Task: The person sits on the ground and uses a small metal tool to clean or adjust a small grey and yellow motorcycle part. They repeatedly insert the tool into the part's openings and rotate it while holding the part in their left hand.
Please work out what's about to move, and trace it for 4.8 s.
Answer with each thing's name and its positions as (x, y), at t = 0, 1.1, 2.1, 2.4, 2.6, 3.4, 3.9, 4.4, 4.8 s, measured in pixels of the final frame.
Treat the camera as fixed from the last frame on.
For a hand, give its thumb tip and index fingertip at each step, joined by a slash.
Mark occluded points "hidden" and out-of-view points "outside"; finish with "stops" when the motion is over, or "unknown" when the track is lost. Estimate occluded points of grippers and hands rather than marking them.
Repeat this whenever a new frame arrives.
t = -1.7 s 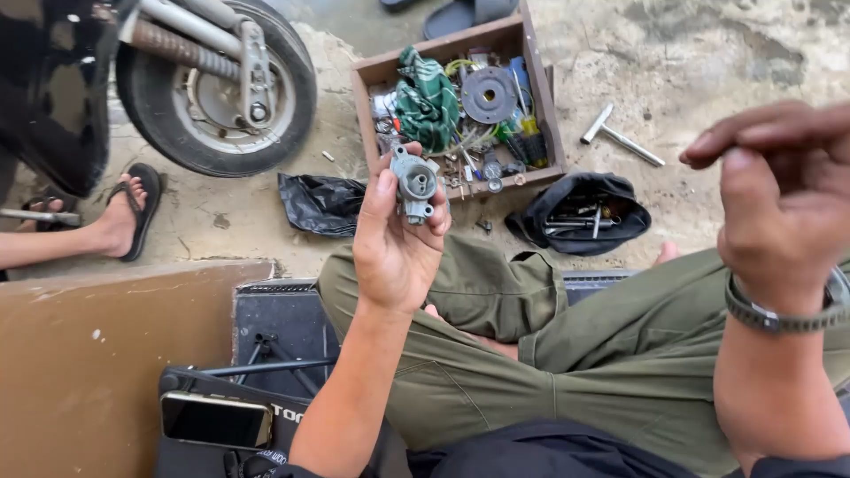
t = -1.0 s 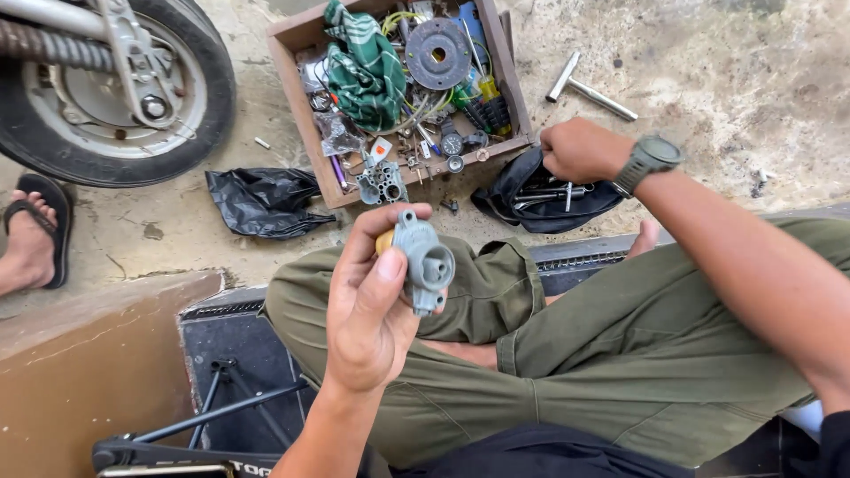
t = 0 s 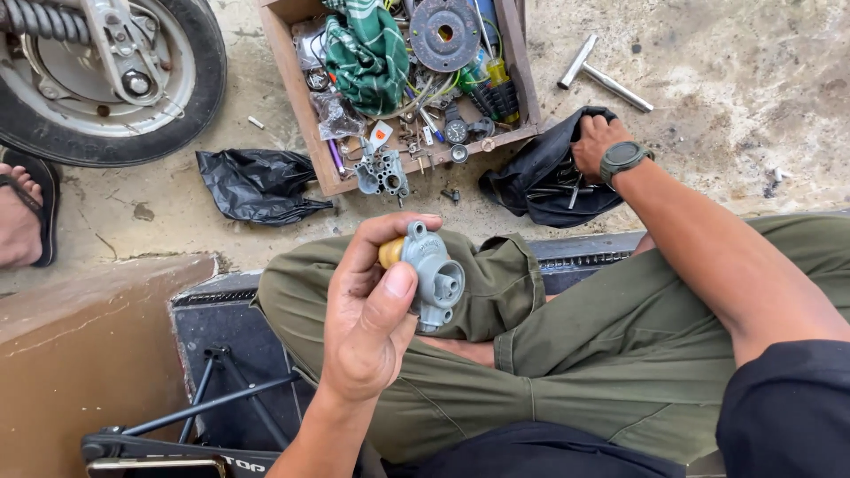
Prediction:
grey and yellow carburetor part: (428, 274) (434, 287) (432, 294) (424, 296) (416, 298) (431, 296) (428, 309) (439, 310) (442, 306)
left hand: (405, 275)/(423, 226) (408, 287)/(425, 237) (408, 295)/(426, 242) (392, 297)/(425, 238) (385, 298)/(419, 238) (398, 293)/(421, 244) (399, 307)/(425, 253) (409, 304)/(437, 251) (413, 303)/(437, 252)
right hand: (577, 147)/(590, 156) (577, 162)/(591, 169) (559, 162)/(570, 169) (553, 166)/(564, 172) (551, 169)/(561, 174) (565, 165)/(580, 173) (579, 175)/(601, 175) (585, 168)/(596, 164) (581, 173)/(592, 164)

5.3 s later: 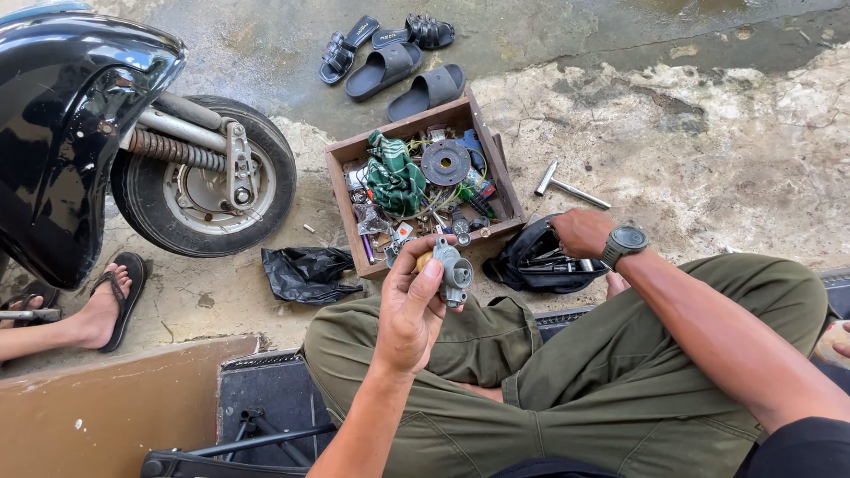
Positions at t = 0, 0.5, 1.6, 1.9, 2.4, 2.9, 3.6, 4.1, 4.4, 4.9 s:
left hand: (433, 263)/(449, 241) (434, 265)/(448, 242) (438, 270)/(448, 247) (442, 271)/(454, 247) (446, 271)/(458, 248) (447, 271)/(458, 248) (442, 267)/(456, 246) (444, 270)/(455, 246) (449, 274)/(457, 245) (451, 273)/(461, 245)
right hand: (563, 246)/(567, 237) (556, 244)/(563, 234) (566, 235)/(566, 246) (567, 225)/(568, 237) (562, 224)/(565, 229) (563, 218)/(566, 224) (558, 217)/(565, 224) (563, 218)/(563, 222) (563, 219)/(562, 224) (548, 226)/(560, 225)

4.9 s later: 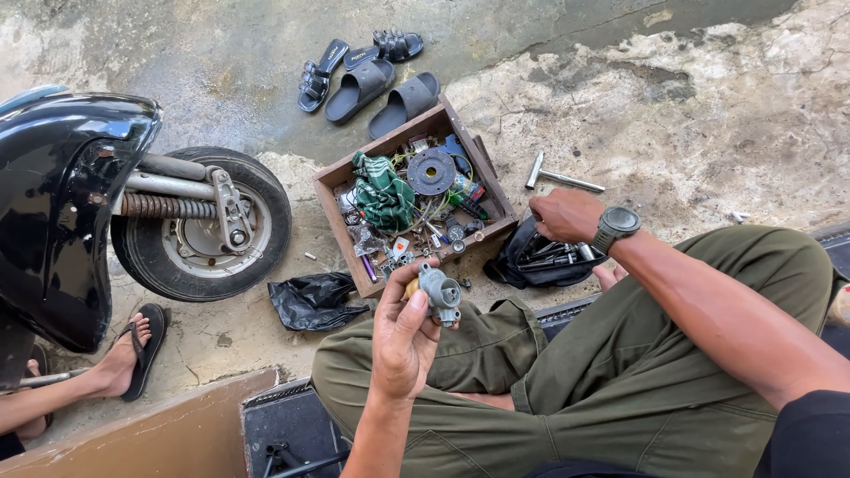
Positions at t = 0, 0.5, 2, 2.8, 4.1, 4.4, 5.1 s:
grey and yellow carburetor part: (437, 293) (437, 294) (433, 290) (425, 278) (428, 280) (430, 281) (434, 284)
small silver wrench: hidden (556, 95) hidden (481, 151) hidden hidden hidden
left hand: (422, 296)/(431, 265) (421, 297)/(431, 265) (412, 291)/(425, 259) (408, 276)/(415, 255) (407, 287)/(416, 257) (413, 286)/(421, 257) (416, 291)/(422, 255)
right hand: (536, 222)/(547, 219) (562, 125)/(576, 126) (552, 217)/(551, 213) (495, 157)/(497, 157) (557, 200)/(556, 199) (556, 199)/(554, 197) (487, 183)/(470, 167)

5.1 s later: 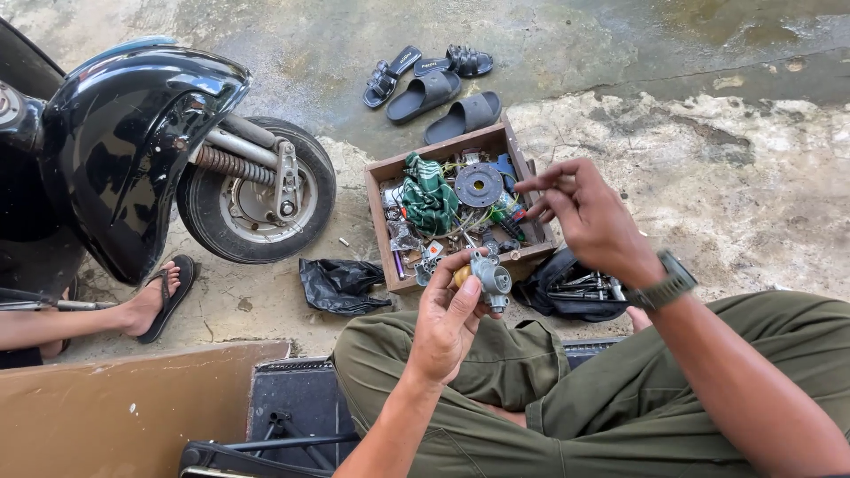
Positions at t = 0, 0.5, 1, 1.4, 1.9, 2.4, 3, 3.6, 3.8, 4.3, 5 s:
grey and yellow carburetor part: (487, 280) (499, 292) (494, 301) (495, 306) (497, 304) (500, 305) (504, 302) (507, 305) stops
thin metal pick tool: hidden (537, 280) (530, 293) (531, 308) (532, 310) (531, 314) (535, 317) (542, 312) stops
left hand: (470, 283)/(479, 251) (483, 294)/(493, 260) (471, 300)/(488, 263) (471, 304)/(488, 269) (477, 309)/(490, 273) (484, 304)/(497, 268) (488, 311)/(495, 268) (500, 320)/(493, 280) (497, 322)/(491, 287) (504, 322)/(501, 284) (507, 324)/(502, 286)
right hand: (554, 197)/(540, 179) (543, 291)/(542, 266) (547, 294)/(556, 277) (545, 317)/(557, 308) (542, 323)/(556, 319) (543, 324)/(556, 326) (541, 324)/(554, 330) (539, 322)/(550, 336) (541, 322)/(553, 334) (547, 326)/(574, 336) (547, 328)/(568, 333)

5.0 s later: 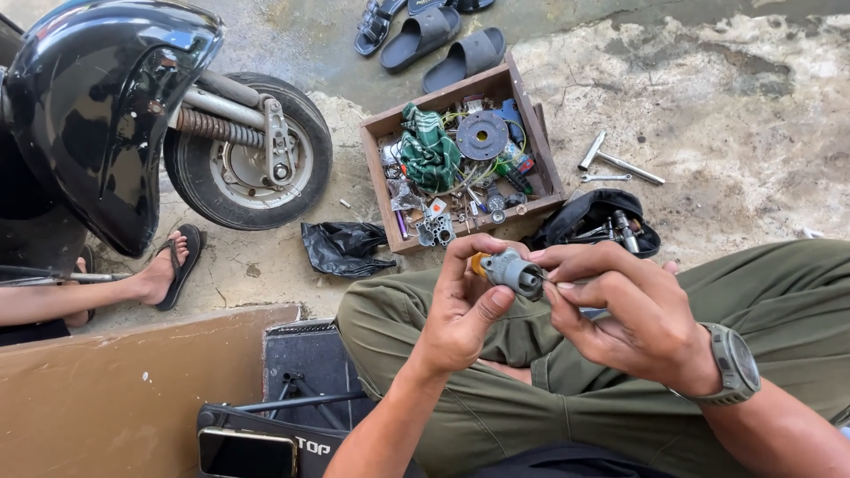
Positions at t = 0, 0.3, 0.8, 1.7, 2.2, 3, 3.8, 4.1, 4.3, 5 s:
right hand: (550, 296)/(573, 301) (565, 286)/(595, 304) (555, 293)/(584, 305) (551, 309)/(573, 312) (559, 299)/(555, 288) (553, 297)/(551, 278) (560, 292)/(562, 286) (562, 298)/(561, 289) (564, 300)/(560, 289) (559, 299)/(551, 293)

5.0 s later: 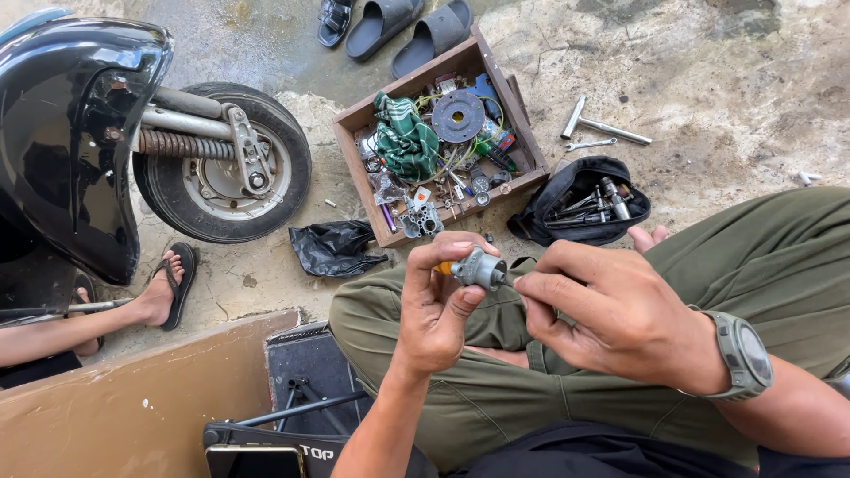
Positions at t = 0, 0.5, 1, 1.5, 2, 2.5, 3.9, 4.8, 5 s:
grey and yellow carburetor part: (475, 270) (474, 267) (464, 273) (458, 253) (442, 243) (439, 240) (442, 245) (464, 257) (471, 265)
thin metal pick tool: (510, 279) (510, 273) (535, 281) (527, 262) (509, 254) (519, 231) (512, 224) (506, 238) (504, 237)
left hand: (474, 288)/(465, 253) (476, 286)/(464, 255) (465, 297)/(454, 257) (465, 267)/(458, 221) (466, 256)/(435, 222) (461, 249)/(435, 217) (454, 256)/(437, 217) (454, 261)/(460, 228) (474, 276)/(469, 239)
right hand: (529, 292)/(520, 287) (528, 286)/(517, 282) (555, 288)/(548, 277) (557, 266)/(540, 261) (544, 252)/(526, 235) (543, 246)/(523, 231) (536, 237)/(514, 226) (528, 239)/(512, 230) (528, 239)/(512, 230)

